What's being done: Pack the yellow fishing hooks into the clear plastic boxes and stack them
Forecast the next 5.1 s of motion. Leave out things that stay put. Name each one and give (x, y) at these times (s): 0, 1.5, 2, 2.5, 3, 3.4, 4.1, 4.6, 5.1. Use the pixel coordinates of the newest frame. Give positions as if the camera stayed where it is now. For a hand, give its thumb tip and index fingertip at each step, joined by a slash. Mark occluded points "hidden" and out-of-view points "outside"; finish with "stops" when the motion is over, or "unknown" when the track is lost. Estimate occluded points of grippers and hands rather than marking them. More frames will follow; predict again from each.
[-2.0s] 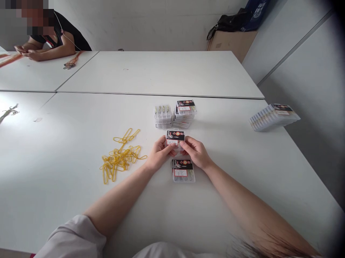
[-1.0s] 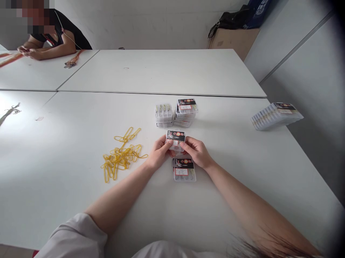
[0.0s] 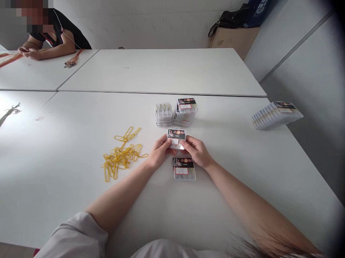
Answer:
left hand: (174, 138)/(176, 141) (174, 138)/(175, 142) (177, 141)/(176, 142) (176, 140)/(176, 143) (173, 136)/(175, 141) (171, 136)/(169, 132) (175, 138)/(173, 127) (179, 142)/(182, 136) (168, 137)/(177, 137)
right hand: (181, 141)/(177, 144) (181, 140)/(178, 144) (182, 139)/(180, 145) (181, 139)/(177, 142) (180, 142)/(177, 136) (176, 148)/(182, 126) (176, 148)/(183, 126) (176, 149)/(179, 128) (177, 148)/(184, 124)

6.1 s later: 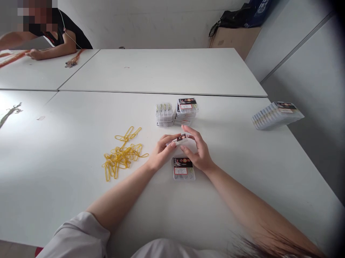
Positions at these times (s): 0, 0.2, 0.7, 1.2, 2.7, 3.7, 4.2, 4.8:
clear plastic hook box with black label: (181, 140) (176, 143) (175, 144) (176, 144) (182, 138) (174, 139) stops
left hand: (176, 142)/(181, 135) (179, 142)/(179, 137) (180, 145)/(174, 137) (180, 144)/(175, 135) (187, 159)/(180, 127) (183, 151)/(175, 129) unknown
right hand: (181, 146)/(183, 128) (182, 146)/(177, 140) (181, 150)/(174, 145) (182, 148)/(176, 144) (188, 134)/(186, 138) (168, 173)/(163, 139) (169, 182)/(160, 149) (179, 165)/(185, 174)

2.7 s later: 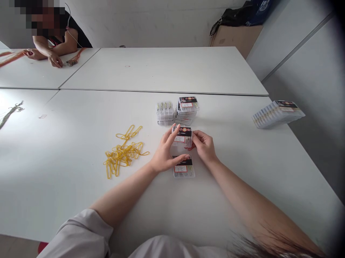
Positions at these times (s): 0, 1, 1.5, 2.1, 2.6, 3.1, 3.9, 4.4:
clear plastic hook box with black label: (182, 137) (175, 138) (175, 138) (176, 138) (176, 138) (175, 138) (181, 134) (180, 132)
left hand: (188, 157)/(180, 126) (183, 150)/(175, 128) unknown
right hand: (189, 133)/(187, 136) (168, 171)/(163, 138) (169, 180)/(160, 148) (179, 163)/(185, 172) (182, 168)/(187, 175) (188, 136)/(184, 136) (188, 134)/(184, 141) (189, 134)/(187, 143)

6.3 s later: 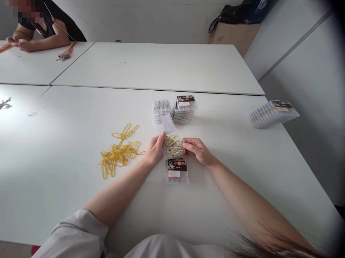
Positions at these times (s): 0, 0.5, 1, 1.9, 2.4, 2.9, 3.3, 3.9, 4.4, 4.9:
clear plastic hook box with black label: (172, 145) (174, 138) (174, 140) (178, 146) (177, 148) (175, 147) (174, 147) (175, 146) (180, 143) (180, 143)
bunch of yellow fishing hooks: (173, 145) (175, 139) (175, 141) (178, 147) (178, 147) (176, 146) (175, 147) (179, 145) (184, 152) (182, 152)
left hand: (166, 132)/(172, 143) (166, 134)/(175, 136) (165, 132)/(171, 139) (171, 142)/(168, 132) (173, 153)/(173, 136) (173, 156)/(176, 137) (170, 156)/(175, 139) (172, 156)/(176, 139) (185, 151)/(186, 155) (183, 154)/(178, 160)
right hand: (182, 143)/(186, 154) (184, 139)/(188, 148) (182, 140)/(187, 145) (182, 148)/(185, 153) (186, 145)/(185, 148) (181, 146)/(180, 149) (182, 149)/(180, 148) (187, 146)/(187, 149) (193, 150)/(193, 155) (195, 149)/(191, 160)

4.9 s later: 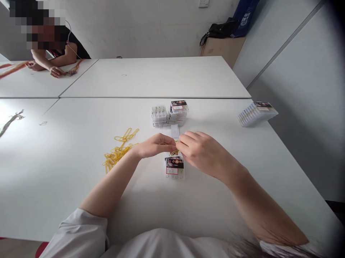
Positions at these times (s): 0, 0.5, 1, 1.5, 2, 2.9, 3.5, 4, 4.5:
bunch of yellow fishing hooks: (176, 147) (179, 153) (181, 150) (177, 134) (179, 135) (185, 138) (184, 137) (183, 136) (180, 134)
left hand: (177, 149)/(174, 155) (179, 156)/(177, 159) (181, 154)/(177, 156) (179, 137)/(175, 143) (179, 138)/(175, 145) (182, 144)/(176, 149) (182, 144)/(176, 148) (180, 137)/(175, 141) (179, 132)/(175, 139)
right hand: (187, 145)/(185, 154) (186, 151)/(186, 155) (189, 144)/(192, 146) (178, 147)/(179, 144) (188, 133)/(189, 139) (195, 129)/(198, 140) (192, 128)/(194, 136) (183, 145)/(189, 153) (184, 141)/(188, 147)

